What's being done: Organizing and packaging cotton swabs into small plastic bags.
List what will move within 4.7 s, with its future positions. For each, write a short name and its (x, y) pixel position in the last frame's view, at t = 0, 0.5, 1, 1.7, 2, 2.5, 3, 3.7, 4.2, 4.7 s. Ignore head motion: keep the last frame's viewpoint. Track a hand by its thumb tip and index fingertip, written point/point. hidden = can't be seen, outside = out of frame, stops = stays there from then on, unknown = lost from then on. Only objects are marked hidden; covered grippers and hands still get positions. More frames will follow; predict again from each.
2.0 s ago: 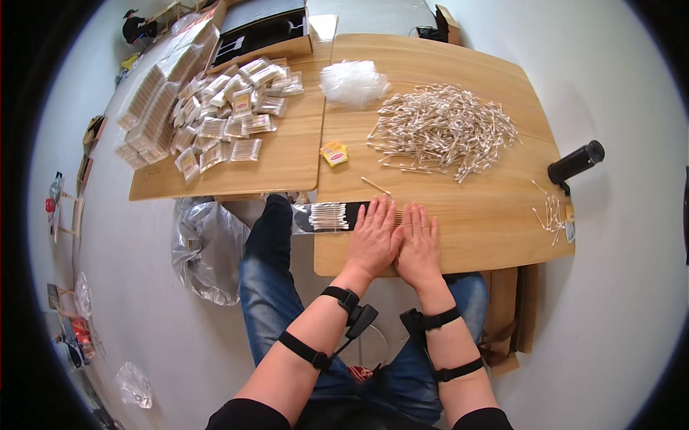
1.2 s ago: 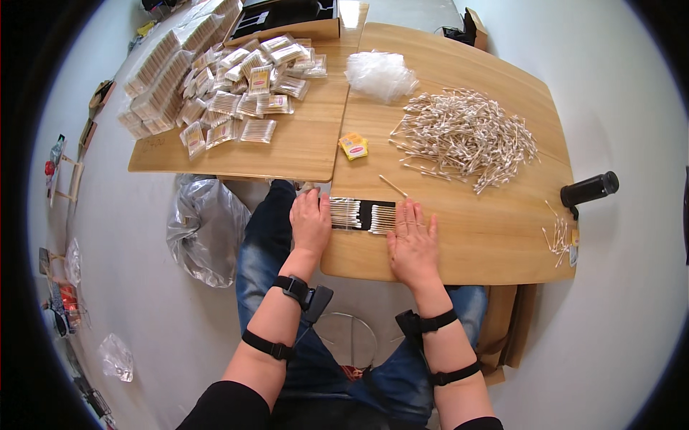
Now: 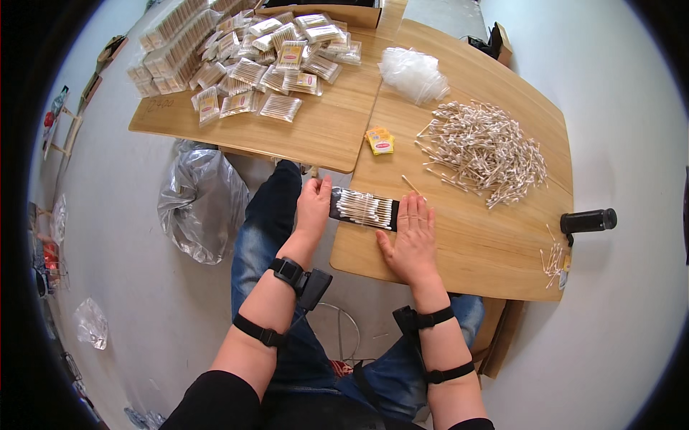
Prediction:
small clear plastic bag of cotton swabs: (348, 204) (352, 206) (350, 206) (362, 210) (362, 210) (362, 210) (362, 210) (351, 205) stops
row of wooden cotton swabs: (374, 211) (367, 208) (358, 208) (366, 210) (366, 210) (366, 210) (366, 210) (366, 210) (366, 210) hidden
yellow paper label: (380, 141) (380, 141) (380, 141) (380, 141) (380, 141) (384, 139) (383, 144) (393, 228) (383, 209) (369, 209)
left hand: (328, 175)/(328, 186) (346, 178)/(339, 195) (344, 180)/(335, 196) (360, 176)/(356, 161) (383, 154)/(383, 136) (378, 154)/(376, 153) (379, 151)/(380, 145) (367, 224)/(359, 190) stops
right hand: (379, 232)/(409, 196) (359, 231)/(390, 195) (349, 236)/(375, 199) (377, 229)/(399, 203) (380, 229)/(394, 209) (379, 229)/(388, 213) (386, 226)/(396, 213) (405, 223)/(399, 222) (391, 204)/(394, 204) (378, 201)/(383, 200)

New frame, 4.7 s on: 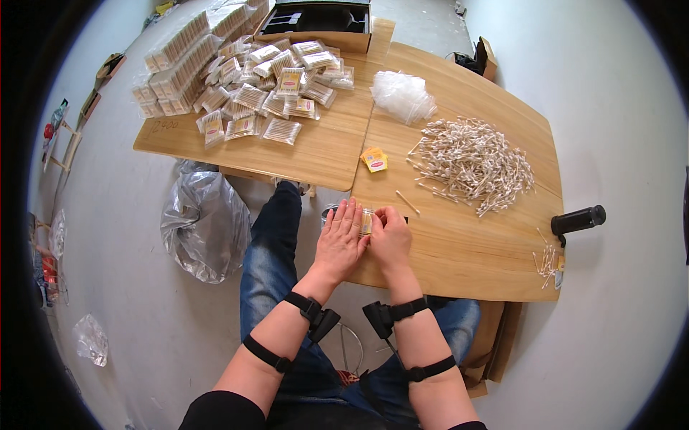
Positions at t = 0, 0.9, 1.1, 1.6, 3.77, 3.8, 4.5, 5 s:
bunch of wooden cotton swabs: hidden hidden hidden (422, 203) (419, 234) (420, 235) (418, 231) (419, 238)
single wooden cotton swab: (408, 202) (408, 202) (408, 202) (434, 210) hidden hidden hidden hidden
left hand: (366, 238)/(358, 206) (367, 238)/(363, 208) (369, 240)/(364, 209) (404, 232)/(406, 207) (408, 232)/(414, 224) (408, 232)/(415, 224) (411, 230)/(413, 219) (413, 233)/(411, 230)
right hand: (374, 216)/(378, 214) (391, 215)/(397, 210) (435, 210)/(447, 193) (428, 223)/(433, 205) (431, 236)/(431, 236) (432, 237)/(431, 236) (430, 231)/(431, 230) (448, 216)/(451, 211)

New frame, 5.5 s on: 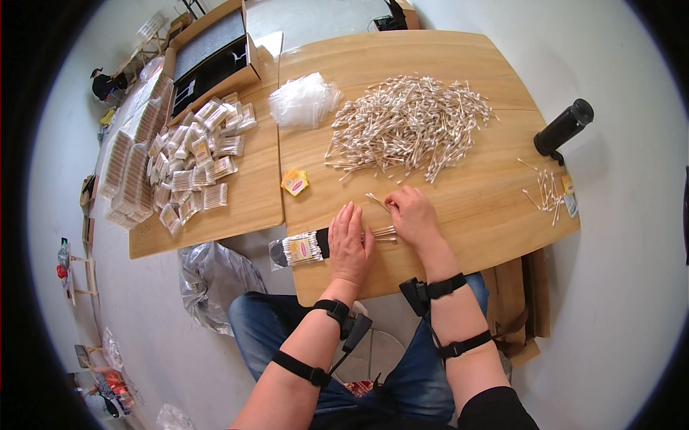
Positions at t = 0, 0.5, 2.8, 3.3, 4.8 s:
left hand: (367, 229)/(358, 208) (370, 231)/(358, 209) (369, 230)/(368, 224) (368, 229)/(364, 220) (373, 232)/(367, 211)
right hand: (390, 205)/(390, 204) (392, 203)/(391, 197) (404, 197)/(398, 176) (404, 195)/(398, 171) (412, 196)/(404, 186)

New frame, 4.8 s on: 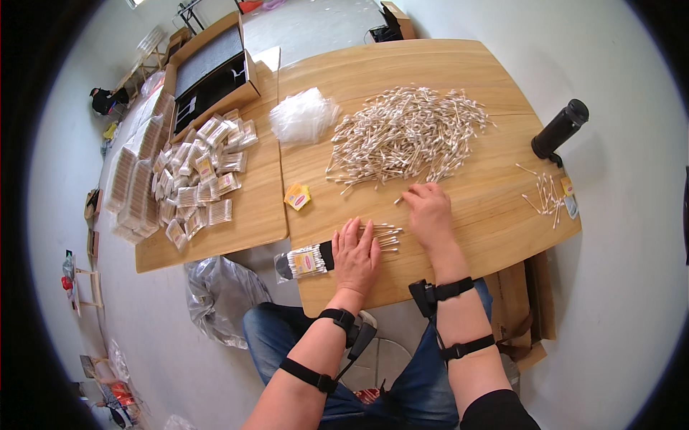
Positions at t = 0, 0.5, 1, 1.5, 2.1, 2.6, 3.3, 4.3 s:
left hand: (375, 242)/(369, 222) (375, 243)/(365, 220) (378, 245)/(374, 231) (379, 244)/(373, 230) (376, 242)/(369, 226) (374, 241)/(367, 228) (377, 241)/(365, 216) (387, 253)/(371, 227)
right hand: (413, 206)/(404, 196) (407, 208)/(405, 191) (389, 218)/(391, 195) (390, 220)/(385, 205) (386, 216)/(387, 215) (401, 210)/(399, 207) (402, 223)/(399, 207) (400, 223)/(395, 206)

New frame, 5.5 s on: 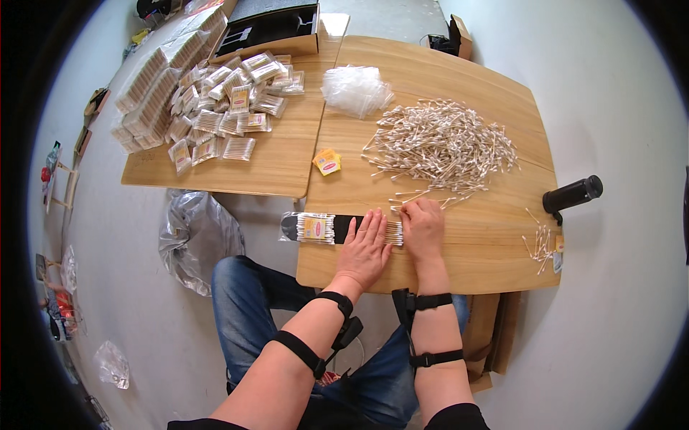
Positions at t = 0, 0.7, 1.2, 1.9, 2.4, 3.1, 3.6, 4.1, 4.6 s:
right hand: (403, 214)/(405, 211) (410, 223)/(408, 216) (389, 239)/(394, 216) (415, 246)/(408, 244) (414, 246)/(407, 242) (413, 244)/(404, 237) (414, 243)/(405, 234) (414, 240)/(406, 229) (413, 237)/(405, 226)

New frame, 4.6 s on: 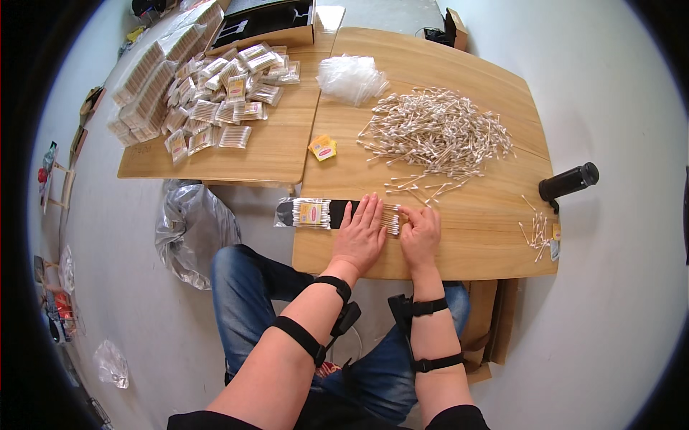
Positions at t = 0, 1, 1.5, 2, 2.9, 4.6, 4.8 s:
bunch of wooden cotton swabs: (386, 218) (384, 215) (388, 214) (376, 223) (340, 215) (320, 215) (320, 215)
left hand: (384, 229)/(378, 201) (386, 225)/(383, 199) (395, 226)/(387, 200) (367, 220)/(366, 202) (303, 199)/(301, 195) (295, 197)/(289, 186) (371, 227)/(374, 203)
right hand: (409, 223)/(401, 212) (391, 228)/(400, 201) (394, 226)/(403, 202) (389, 223)/(399, 199) (356, 225)/(362, 197) (347, 221)/(354, 197) (406, 206)/(416, 188)

